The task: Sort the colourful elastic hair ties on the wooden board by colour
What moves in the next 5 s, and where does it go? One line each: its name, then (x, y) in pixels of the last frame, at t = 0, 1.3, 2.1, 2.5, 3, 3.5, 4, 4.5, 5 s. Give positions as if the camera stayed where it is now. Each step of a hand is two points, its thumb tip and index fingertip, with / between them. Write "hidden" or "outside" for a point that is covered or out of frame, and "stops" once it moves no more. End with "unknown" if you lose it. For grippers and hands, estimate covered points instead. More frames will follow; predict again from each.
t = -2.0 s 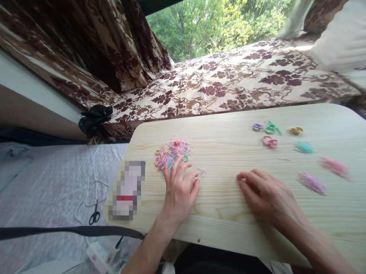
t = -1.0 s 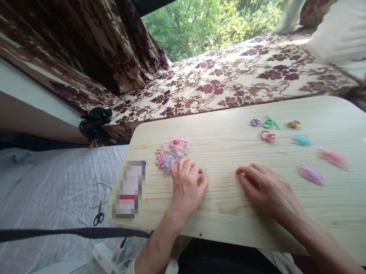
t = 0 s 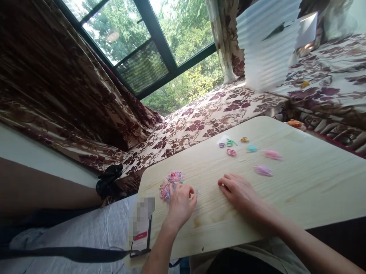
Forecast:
thin pale elastic band: (197, 191) (198, 190) (211, 188) (235, 165) (255, 147) hidden hidden hidden hidden
thin pink elastic band: hidden hidden hidden hidden (202, 191) (202, 191) (202, 194) (204, 199) (202, 202)
left hand: (194, 195)/(194, 196) (195, 192)/(198, 195) (199, 192)/(201, 195) (198, 189)/(202, 190) (195, 191)/(199, 191) (191, 194)/(196, 195) (196, 199)/(202, 196) (195, 204)/(201, 201) (197, 205)/(196, 206)
right hand: (223, 184)/(221, 189) (213, 187)/(211, 190) (213, 187)/(213, 191) (237, 164)/(238, 166) (255, 146)/(256, 148) (223, 179)/(223, 182) (209, 194)/(207, 196) (209, 197)/(208, 202) (204, 195)/(206, 200)

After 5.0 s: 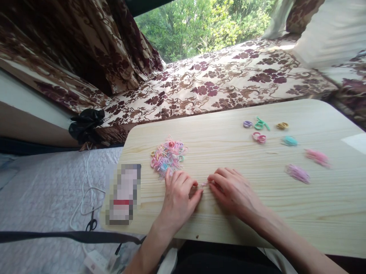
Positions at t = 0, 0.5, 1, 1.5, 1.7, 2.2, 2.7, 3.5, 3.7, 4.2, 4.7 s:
thin pink elastic band: (205, 184) (220, 186) (235, 187) (235, 188) (253, 185) (323, 161) hidden hidden hidden hidden hidden
thin lilac elastic band: hidden (201, 185) (218, 186) (217, 187) (218, 186) (218, 186) (218, 186) (223, 187) (224, 189) (229, 190) (292, 175)
left hand: (199, 187)/(197, 188) (200, 183)/(201, 186) (213, 184)/(213, 188) (212, 184)/(214, 186) (211, 185)/(214, 186) (212, 185)/(215, 187) (210, 185)/(213, 188) (216, 187)/(219, 193) (218, 188)/(220, 193) (220, 187)/(223, 193) (211, 185)/(215, 186)
right hand: (211, 180)/(211, 185) (228, 182)/(228, 189) (248, 185)/(244, 189) (243, 187)/(241, 192) (265, 185)/(261, 189) (333, 162)/(329, 165) (273, 181)/(270, 184) (231, 191)/(227, 190) (233, 192)/(228, 192) (237, 190)/(233, 195) (299, 181)/(293, 179)

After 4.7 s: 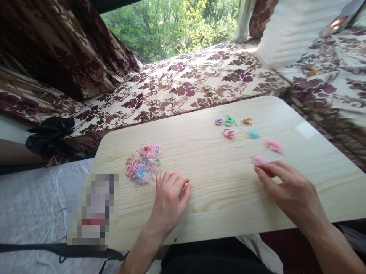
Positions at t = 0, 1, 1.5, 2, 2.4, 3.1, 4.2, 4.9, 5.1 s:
thin turquoise elastic band: hidden hidden hidden hidden (170, 179) (186, 179) (241, 122) (255, 133) hidden
left hand: (186, 184)/(191, 185) (157, 179)/(161, 181) (157, 178)/(162, 174) (163, 184)/(169, 181) (165, 178)/(170, 175) (183, 178)/(186, 182) (169, 175)/(173, 174) (157, 175)/(160, 173) (151, 175)/(154, 174)
right hand: (258, 169)/(255, 167) (204, 180)/(202, 181) (203, 179)/(202, 179) (204, 179)/(202, 179) (204, 179)/(202, 179) (197, 181)/(193, 181) (244, 120)/(242, 124) (261, 127)/(260, 130) (238, 145)/(237, 146)

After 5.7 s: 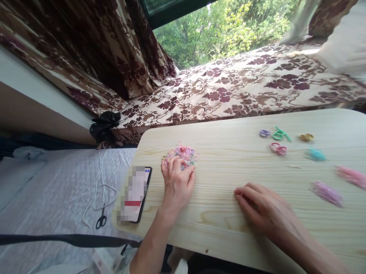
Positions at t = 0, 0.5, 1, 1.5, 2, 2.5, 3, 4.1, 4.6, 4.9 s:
thick green hair tie: (192, 164) (199, 170) (197, 169) (194, 166) (211, 179) (216, 183) stops
thin purple elastic band: hidden hidden hidden hidden hidden hidden (219, 180) (227, 192) (255, 193) (310, 193)
left hand: (192, 170)/(196, 168) (198, 175)/(202, 175) (196, 171)/(198, 172) (190, 166)/(193, 168) (209, 180)/(213, 184) (211, 185)/(215, 182) (212, 185)/(215, 182) (223, 193)/(226, 197) (226, 192)/(231, 195) (223, 191)/(228, 191)
right hand: (239, 193)/(236, 197) (240, 193)/(236, 197) (241, 194)/(237, 197) (240, 194)/(237, 197) (240, 194)/(236, 197) (237, 189)/(232, 189) (223, 183)/(220, 182) (242, 198)/(234, 191) (263, 195)/(256, 197) (318, 193)/(310, 194)

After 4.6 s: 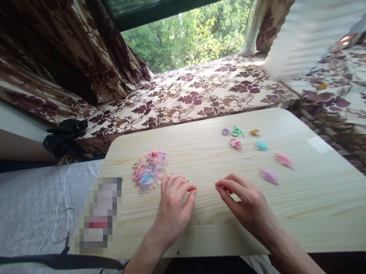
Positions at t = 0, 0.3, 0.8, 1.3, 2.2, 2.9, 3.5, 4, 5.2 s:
thick green hair tie: (187, 181) (187, 181) (187, 181) (187, 181) (191, 185) (221, 155) (260, 135) (262, 137) (236, 132)
thin purple elastic band: (215, 186) (255, 177) (275, 177) (269, 177) hidden hidden hidden hidden hidden
left hand: (193, 189)/(197, 192) (190, 189)/(194, 188) (189, 189)/(192, 187) (182, 186)/(186, 184) (187, 185)/(189, 185) (175, 184)/(181, 180) (176, 185)/(180, 181) (176, 185)/(180, 181) (163, 182)/(166, 179)
right hand: (220, 186)/(216, 189) (259, 177)/(256, 179) (284, 180)/(279, 179) (283, 179)/(279, 175) (195, 184)/(193, 187) (226, 155)/(224, 158) (266, 134)/(263, 137) (268, 136)/(265, 140) (244, 131)/(235, 134)

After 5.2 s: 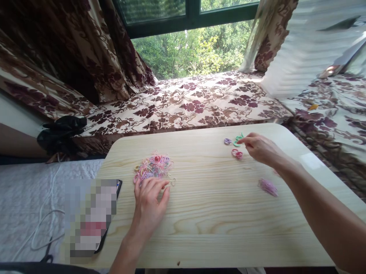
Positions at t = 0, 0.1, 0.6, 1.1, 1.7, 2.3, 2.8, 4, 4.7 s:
thin pale purple elastic band: (173, 181) (173, 181) (173, 181) (173, 181) (182, 192) (186, 192) (186, 198) (236, 197) (274, 192)
left hand: (166, 187)/(169, 185) (166, 188)/(169, 185) (163, 186)/(167, 183) (160, 188)/(165, 185) (176, 197)/(184, 192) (181, 192)/(183, 196) (178, 196)/(180, 200) (186, 195)/(190, 193) (183, 195)/(186, 192)
right hand: (245, 143)/(237, 144) (242, 143)/(234, 146) (251, 151)/(243, 149) (203, 193)/(200, 195) (205, 193)/(201, 194) (204, 194)/(201, 197) (196, 198)/(191, 199) (242, 198)/(236, 200) (281, 193)/(278, 189)

